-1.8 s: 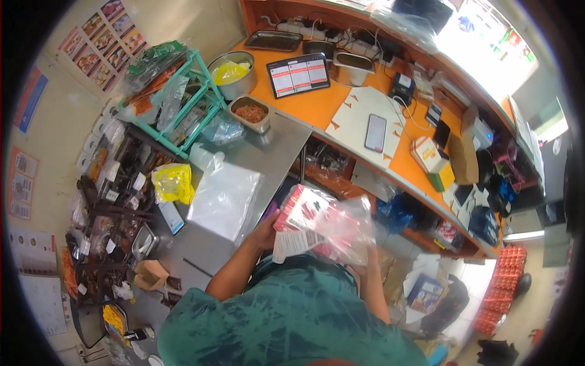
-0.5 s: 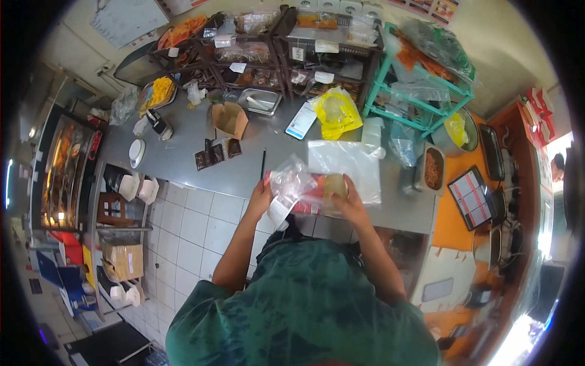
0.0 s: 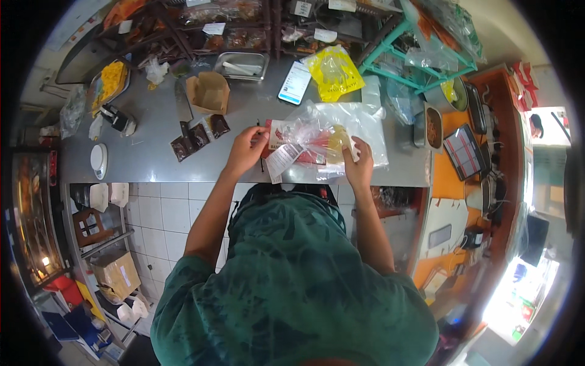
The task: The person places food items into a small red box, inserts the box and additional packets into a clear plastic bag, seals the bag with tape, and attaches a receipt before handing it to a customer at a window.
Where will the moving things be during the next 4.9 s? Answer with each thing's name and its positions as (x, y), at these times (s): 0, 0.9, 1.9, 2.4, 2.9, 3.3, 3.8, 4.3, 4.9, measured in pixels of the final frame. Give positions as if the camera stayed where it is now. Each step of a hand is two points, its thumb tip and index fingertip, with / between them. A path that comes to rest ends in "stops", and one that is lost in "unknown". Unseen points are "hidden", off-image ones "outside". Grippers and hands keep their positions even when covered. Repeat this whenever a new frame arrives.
red food box: (297, 145) (298, 132) stops
left hand: (267, 135)/(266, 132) (291, 153)/(300, 142) (278, 157)/(280, 150) (285, 173)/(288, 157) (292, 167)/(293, 160) (288, 165)/(295, 157) (287, 167)/(291, 160) (286, 163)/(287, 157) (285, 164)/(292, 158)
right hand: (346, 149)/(354, 140) (316, 160)/(305, 152) (317, 165)/(320, 156) (303, 167)/(300, 159) stops

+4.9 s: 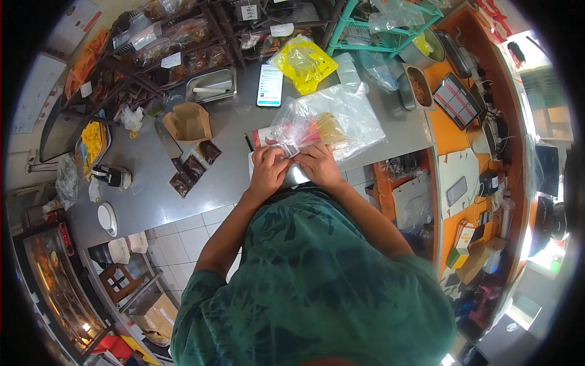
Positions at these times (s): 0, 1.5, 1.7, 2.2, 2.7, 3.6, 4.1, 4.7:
left hand: (285, 169)/(290, 161) (386, 233)/(411, 228) (419, 241)/(439, 238) (369, 203)/(370, 196) (287, 151)/(281, 145) (289, 176)/(287, 160) (283, 167)/(282, 161) (281, 161)/(277, 162)
right hand: (299, 165)/(298, 160) (295, 174)/(290, 164) (305, 210)/(279, 200) (308, 212)/(298, 211) (306, 156)/(305, 153) (296, 164)/(292, 156) (295, 167)/(293, 162) (291, 166)/(290, 161)

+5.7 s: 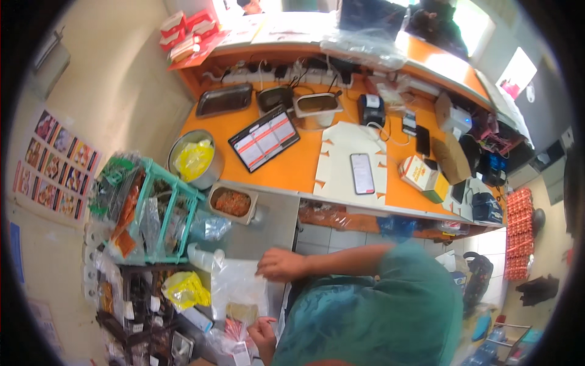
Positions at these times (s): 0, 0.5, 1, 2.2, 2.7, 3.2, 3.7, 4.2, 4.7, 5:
large dark box in a tied plastic bag: (370, 16) (370, 16) (369, 21) (368, 14) (392, 18) (398, 25) (377, 43) (343, 159) stops
left hand: (260, 318)/(270, 320) (259, 244)/(260, 251) (282, 219)/(281, 218) (311, 193)/(306, 197) (304, 202)/(299, 207) (298, 209)/(295, 215) (271, 304)/(271, 305) (241, 350)/(232, 349) (239, 346)/(233, 340) (245, 341)/(238, 333)
right hand: (271, 275)/(262, 272) (385, 5)/(388, 6) outside outside outside (368, 63)/(366, 61) (343, 91)/(339, 86) (246, 322)/(236, 322) (248, 330)/(241, 330) (245, 327)/(243, 324)

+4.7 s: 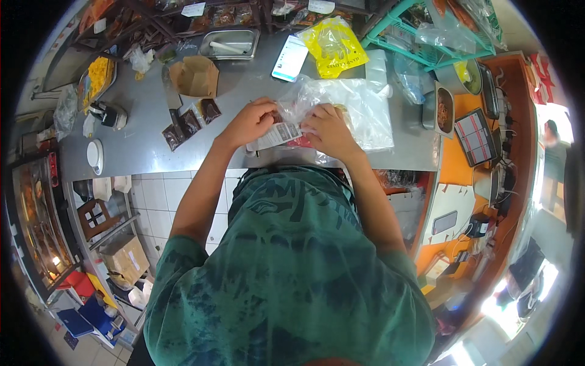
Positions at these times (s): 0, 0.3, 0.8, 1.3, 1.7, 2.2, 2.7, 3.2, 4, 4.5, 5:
left hand: (279, 127)/(282, 116) (285, 132)/(296, 121) (286, 134)/(297, 128) (285, 135)/(290, 132) (282, 141)/(291, 129) (282, 145)/(294, 131) (273, 148)/(274, 143) (287, 157)/(291, 146) (293, 156)/(296, 153) stops
right hand: (309, 136)/(306, 126) (311, 130)/(310, 126) (305, 135)/(303, 135) (305, 139)/(312, 140) (307, 148)/(309, 140) (308, 145)/(301, 132) (308, 153)/(308, 143) (305, 151)/(300, 146) (312, 155)/(305, 150) (307, 156)/(307, 151) (316, 152)/(308, 148)

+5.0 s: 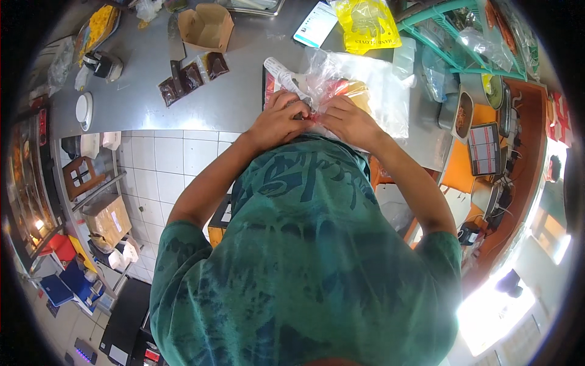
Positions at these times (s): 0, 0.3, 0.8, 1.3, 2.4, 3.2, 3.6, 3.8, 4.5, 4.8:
red food box: (306, 97) (307, 96) (306, 96) (310, 99) (311, 103) (302, 85) (299, 86) (301, 82) (297, 76) (303, 76)
clear plastic bag with receipt: (323, 89) (324, 87) (326, 86) (326, 86) (329, 94) (312, 86) (312, 79) (312, 85) (309, 73) (315, 73)
left hand: (305, 130)/(307, 126) (309, 129)/(312, 124) (310, 129)/(312, 124) (308, 128)/(304, 120) (306, 143)/(313, 130) (270, 119)/(272, 110) (278, 95)/(261, 79) (272, 103)/(269, 92) (268, 89)/(267, 81) (268, 88)/(268, 82)
right hand: (329, 128)/(321, 122) (329, 126)/(323, 120) (325, 128)/(323, 124) (333, 128)/(323, 121) (333, 136)/(322, 129) (362, 126)/(355, 119) (307, 121)/(303, 109) (313, 109)/(312, 93) (312, 99)/(322, 86) (287, 96)/(296, 82)

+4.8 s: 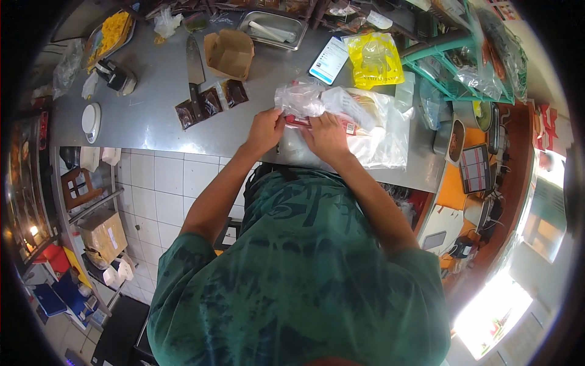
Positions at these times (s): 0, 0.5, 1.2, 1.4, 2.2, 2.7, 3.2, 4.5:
red food box: (316, 110) (313, 103) (342, 82) (336, 96) (335, 122) (338, 126) (344, 132) (332, 149)
clear plastic bag with receipt: (327, 107) (324, 101) (359, 82) (351, 94) (346, 117) (345, 120) (354, 122) (360, 99)
left hand: (284, 119)/(284, 114) (287, 108)/(288, 93) (298, 113)/(299, 96) (305, 117)/(309, 110) (298, 114)/(309, 107) (298, 107)/(302, 104) (305, 118)/(309, 119) (303, 70)/(312, 63)
right hand: (302, 128)/(310, 115) (304, 126)/(303, 102) (339, 112)/(341, 89) (334, 125)/(332, 101) (335, 142)/(320, 118) (329, 155)/(314, 126) (341, 160)/(349, 152) (330, 174)/(324, 161)

